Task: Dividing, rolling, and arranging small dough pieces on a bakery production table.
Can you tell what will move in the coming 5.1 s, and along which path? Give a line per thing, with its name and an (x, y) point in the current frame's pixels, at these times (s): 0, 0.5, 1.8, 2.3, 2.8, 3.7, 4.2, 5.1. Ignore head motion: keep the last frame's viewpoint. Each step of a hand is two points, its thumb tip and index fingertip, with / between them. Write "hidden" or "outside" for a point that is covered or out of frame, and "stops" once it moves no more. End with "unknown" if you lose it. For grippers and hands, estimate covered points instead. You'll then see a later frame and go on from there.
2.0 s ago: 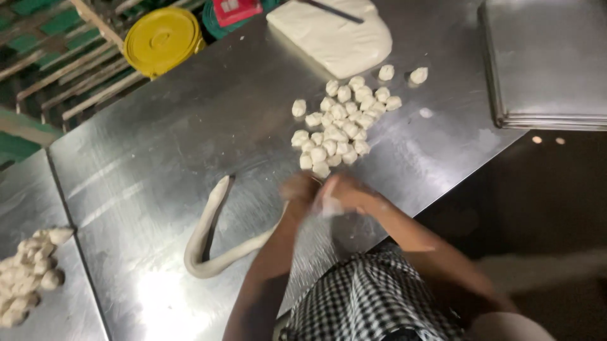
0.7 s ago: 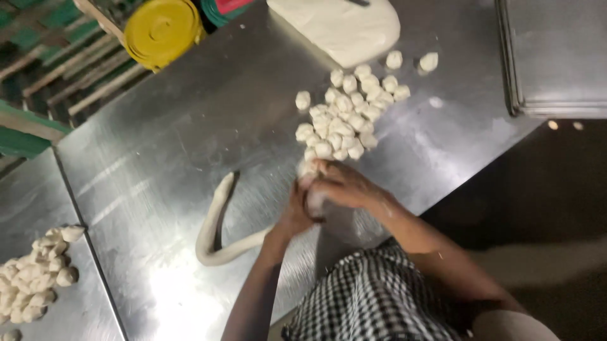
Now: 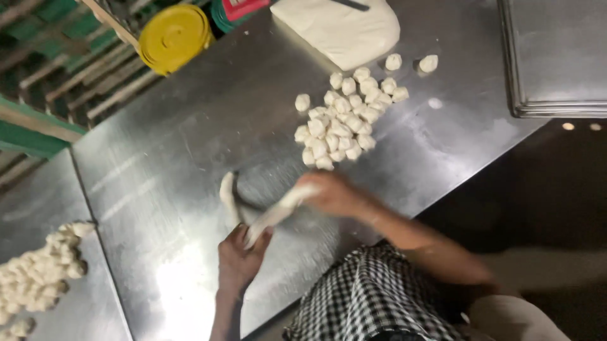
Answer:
long dough rope: (261, 224) (327, 215) (342, 208) (333, 204) (330, 210) (308, 216) (304, 211) (312, 206)
left hand: (270, 230)/(262, 232) (416, 187)/(394, 154) (390, 148)/(373, 151) (398, 157)/(373, 144) (387, 147)/(375, 153) (382, 165)/(371, 166) (363, 181)/(343, 148) (355, 170)/(338, 153)
right hand: (304, 200)/(296, 188) (412, 169)/(400, 157) (383, 132)/(390, 141) (383, 148)/(380, 147) (370, 138)/(377, 147) (364, 143)/(375, 153) (347, 163)/(351, 155) (353, 149)/(352, 132)

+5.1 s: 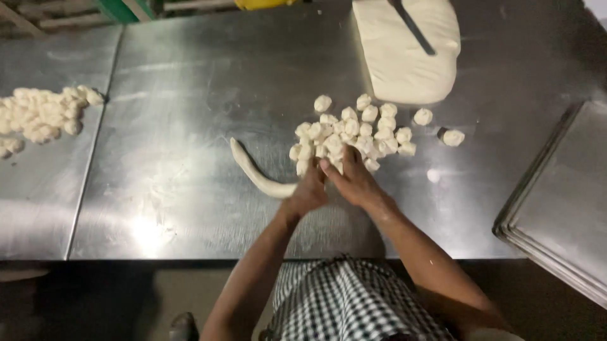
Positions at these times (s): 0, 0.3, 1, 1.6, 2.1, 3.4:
long dough rope: (270, 188) (269, 183) (240, 169) (237, 165) (225, 153) (235, 175)
left hand: (327, 183)/(324, 158) (326, 200)/(320, 183) (300, 165)/(287, 157) (286, 185)/(288, 179) (274, 161)/(270, 151) (230, 155)/(211, 136)
right hand: (325, 163)/(339, 148) (320, 178)/(320, 171) (257, 185)/(266, 173) (284, 162)/(288, 167) (219, 169)/(226, 163) (248, 174)/(255, 147)

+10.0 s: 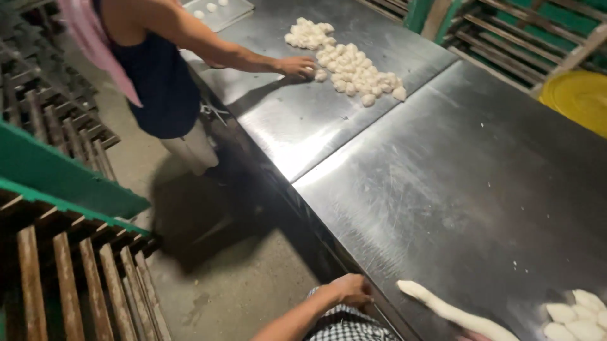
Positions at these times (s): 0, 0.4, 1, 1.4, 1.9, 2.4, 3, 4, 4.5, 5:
long dough rope: (457, 316) (457, 316) (447, 293) (432, 302) outside (450, 333) (402, 280) (407, 293) (388, 275) (426, 272)
left hand: (372, 302)/(371, 298) (400, 329)/(395, 326) (426, 293)/(439, 276) outside (479, 328)/(484, 291) outside (496, 320)/(480, 307) (470, 298)/(463, 277) (483, 321)/(477, 309) (481, 301)/(478, 295)

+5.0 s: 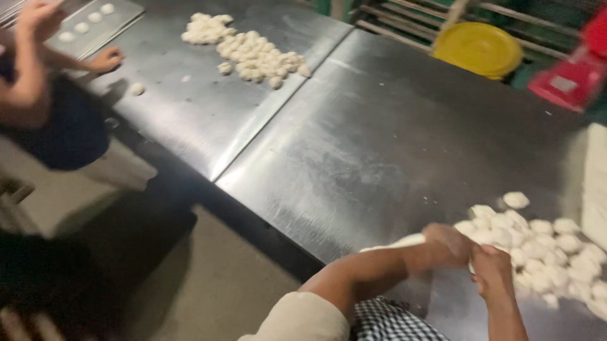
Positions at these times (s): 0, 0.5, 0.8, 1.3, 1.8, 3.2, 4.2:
long dough rope: (408, 242) (444, 261) (469, 251) (405, 258) (420, 274) (477, 267) (496, 296)
left hand: (464, 255)/(459, 250) (446, 270)/(457, 242) (464, 280)/(455, 270) (453, 252)/(444, 238) (467, 292)/(462, 286) (487, 301)/(474, 293) (506, 321)/(491, 306)
right hand: (476, 244)/(473, 245) (456, 256)/(455, 253) (471, 251)/(473, 263) (440, 281)/(435, 284) (479, 276)/(478, 275) (483, 266)/(488, 269) (501, 287)/(499, 279)

